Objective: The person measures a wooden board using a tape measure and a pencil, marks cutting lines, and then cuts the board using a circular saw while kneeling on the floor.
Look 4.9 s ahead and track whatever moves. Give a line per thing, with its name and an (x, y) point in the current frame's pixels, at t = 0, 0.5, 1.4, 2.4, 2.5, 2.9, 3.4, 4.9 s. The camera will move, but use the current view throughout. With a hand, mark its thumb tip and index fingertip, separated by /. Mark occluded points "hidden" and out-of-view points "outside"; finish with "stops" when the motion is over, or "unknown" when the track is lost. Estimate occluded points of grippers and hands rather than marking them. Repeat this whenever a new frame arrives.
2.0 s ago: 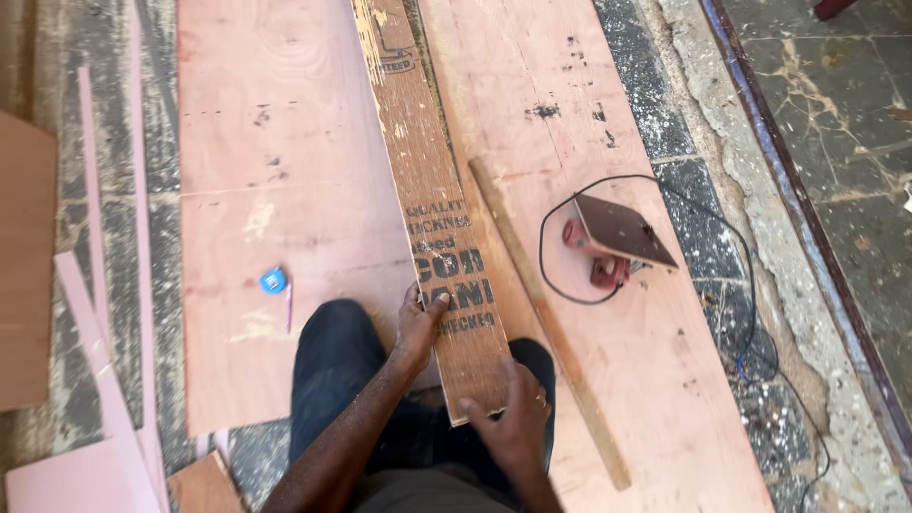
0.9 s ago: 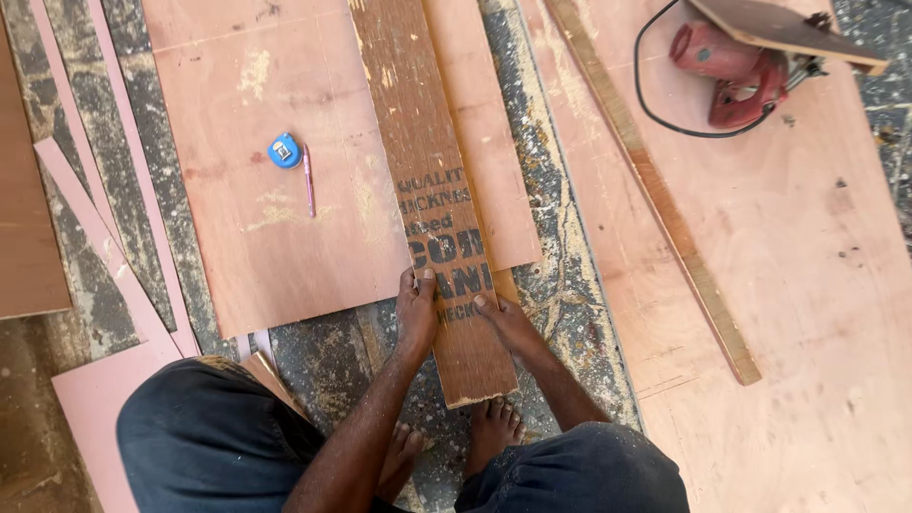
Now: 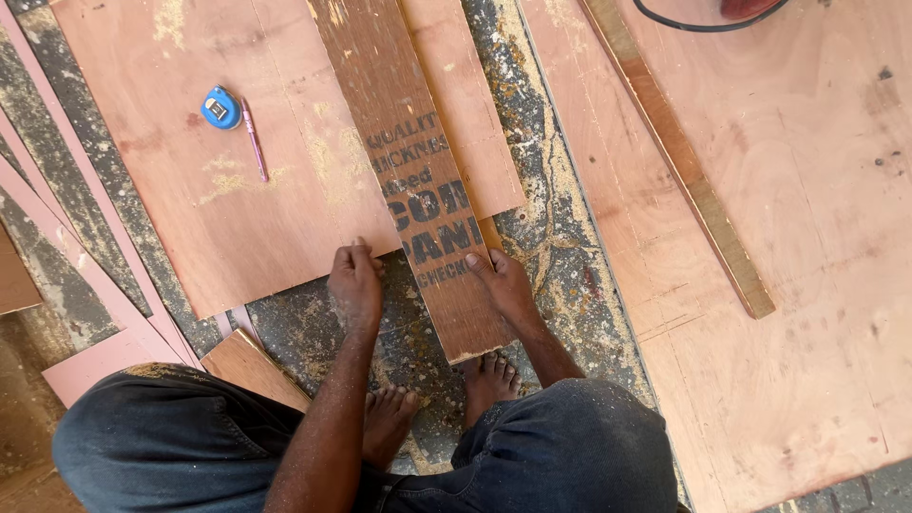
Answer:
brown plywood plank with black lettering: (410, 171) (421, 166) (390, 135) (400, 139) (395, 140) (399, 143) (394, 141) (418, 176)
left hand: (356, 243)/(369, 256) (438, 259)/(422, 251) (373, 117)/(349, 97) (384, 145)/(360, 130) (384, 150)/(360, 134) (391, 161)/(364, 145) (384, 146)/(356, 133) (395, 148)/(357, 120)
right hand: (469, 257)/(467, 262) (487, 255)/(480, 251) (471, 269)/(461, 264) (474, 295)/(466, 290) (470, 299)/(463, 296) (479, 302)/(470, 294) (474, 289)/(466, 282) (483, 275)/(491, 267)

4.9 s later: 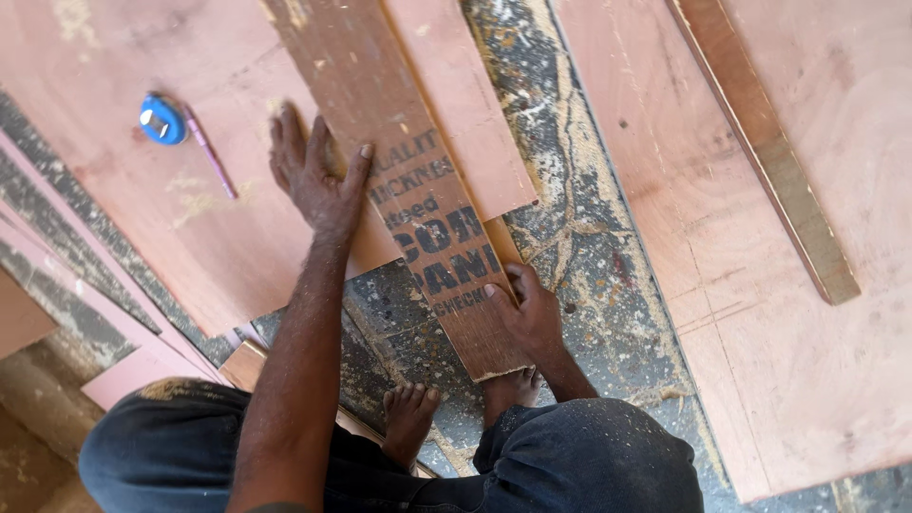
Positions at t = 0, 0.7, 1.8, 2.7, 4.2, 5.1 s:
brown plywood plank with black lettering: (406, 171) (396, 151) (385, 136) (491, 140) (642, 94) (660, 75)
pink pencil: (211, 152) (211, 152) (211, 152) (211, 152) (211, 152) (243, 181)
left hand: (372, 146)/(323, 114) (365, 146)/(322, 115) (360, 146)/(322, 118) (359, 144)/(325, 117) (438, 61)/(417, 8) (247, 162)/(220, 128)
right hand: (492, 286)/(502, 270) (490, 286)/(497, 276) (487, 285)/(500, 269) (578, 250)/(585, 242) (711, 212)/(710, 221) (550, 253)/(551, 245)

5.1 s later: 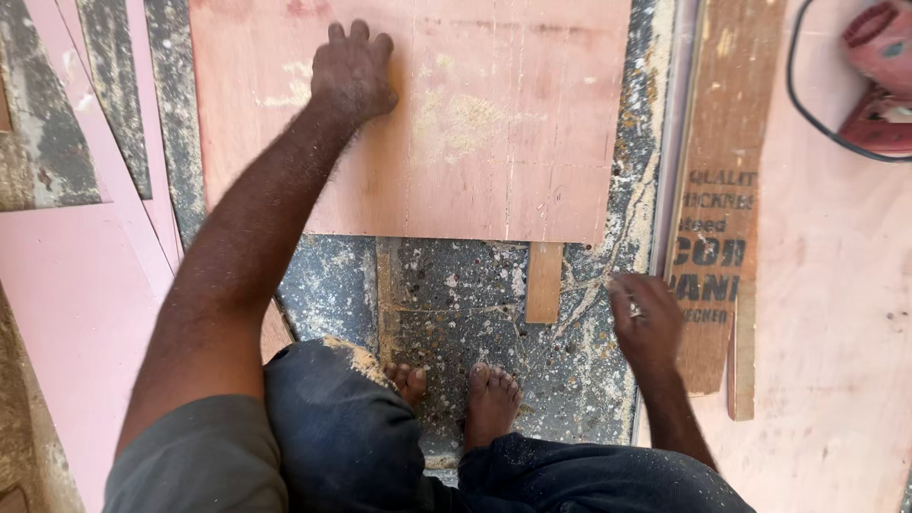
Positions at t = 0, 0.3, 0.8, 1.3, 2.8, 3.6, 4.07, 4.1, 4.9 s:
blue tape measure: hidden hidden (446, 304) (450, 277) (615, 244) (619, 172) (632, 167) (632, 167) (645, 171)
pink pencil: (385, 100) (388, 112) (463, 281) (474, 283) (623, 232) (627, 166) (640, 164) (641, 163) (649, 167)
left hand: (379, 88)/(374, 48) (383, 126)/(353, 103) (466, 279)/(460, 276) (449, 241)/(458, 240) (203, 206)/(207, 205) (196, 138)/(204, 143) (342, 140)/(336, 133) (370, 149)/(365, 142) (587, 209)/(566, 160)
right hand: (613, 285)/(614, 279) (581, 307)/(579, 301) (454, 296)/(452, 266) (457, 288)/(452, 264) (593, 233)/(605, 234) (598, 167)/(613, 168) (609, 163)/(624, 162) (610, 163)/(625, 162) (620, 168)/(632, 165)

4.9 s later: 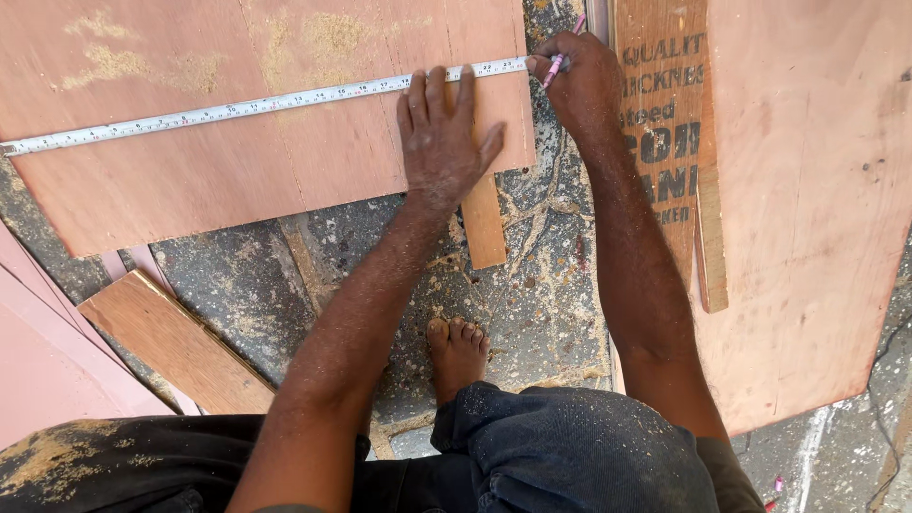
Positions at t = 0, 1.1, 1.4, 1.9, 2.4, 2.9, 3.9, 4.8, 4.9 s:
blue tape measure: (556, 63) (577, 48) (584, 32) (566, 36) stops
pink pencil: (561, 56) (526, 51) (513, 38) (513, 40) (528, 64) (519, 68) stops
left hand: (502, 126)/(461, 71) (521, 130)/(473, 70) (524, 126)/(484, 66) (524, 134)/(483, 71) (519, 127)/(467, 75) (513, 125)/(462, 83) (515, 126)/(460, 84) (515, 128)/(461, 91) (513, 129)/(461, 93)
right hand: (530, 64)/(543, 57) (502, 49)/(495, 51) (514, 18)/(506, 17) (498, 36)/(499, 41) (498, 56)/(489, 53) (490, 66)/(485, 57) stops

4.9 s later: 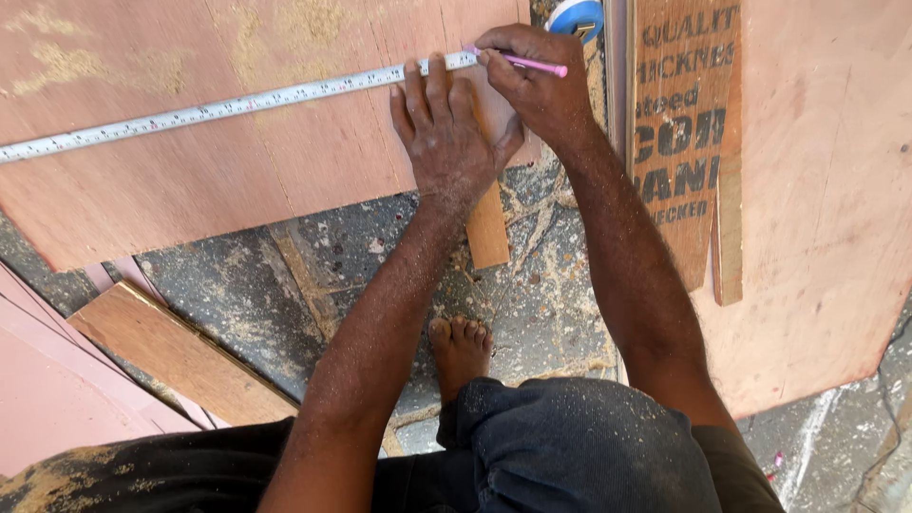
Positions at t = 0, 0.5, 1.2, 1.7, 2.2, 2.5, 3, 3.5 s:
blue tape measure: (576, 20) (573, 24) (574, 22) (567, 32) (546, 52) outside outside hidden
pink pencil: (519, 61) (516, 66) (516, 56) (524, 70) (537, 60) outside outside hidden
left hand: (516, 120)/(458, 82) (518, 122)/(455, 84) (514, 123)/(460, 85) (510, 121)/(460, 91) (495, 122)/(459, 100) (411, 20)/outside outside outside
right hand: (489, 58)/(483, 44) (485, 59)/(480, 47) (484, 52)/(478, 35) (488, 49)/(484, 29) (545, 68)/(528, 42) outside outside unknown

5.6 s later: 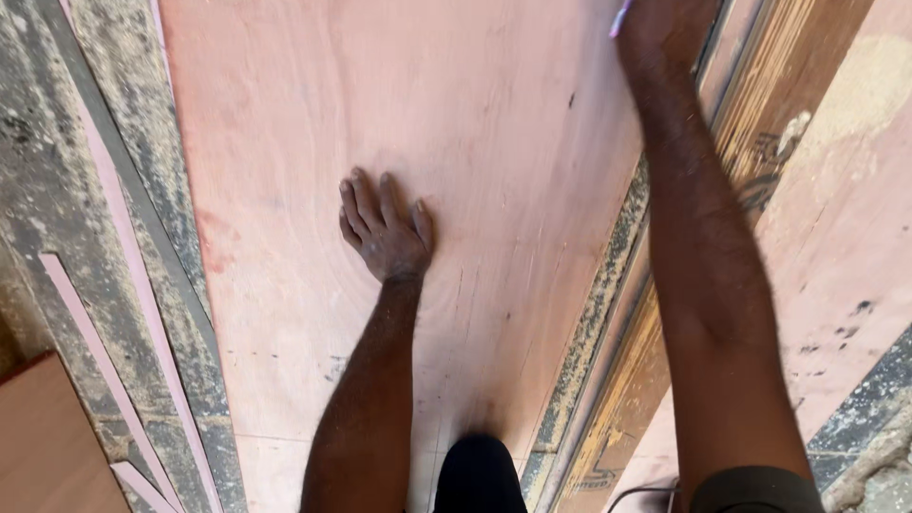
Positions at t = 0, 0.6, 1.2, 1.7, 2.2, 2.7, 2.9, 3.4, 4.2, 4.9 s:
blue tape measure: hidden hidden (707, 8) (701, 12) (756, 16) (762, 7) stops
pink pencil: hidden hidden (703, 36) (693, 45) (712, 14) (707, 8) stops

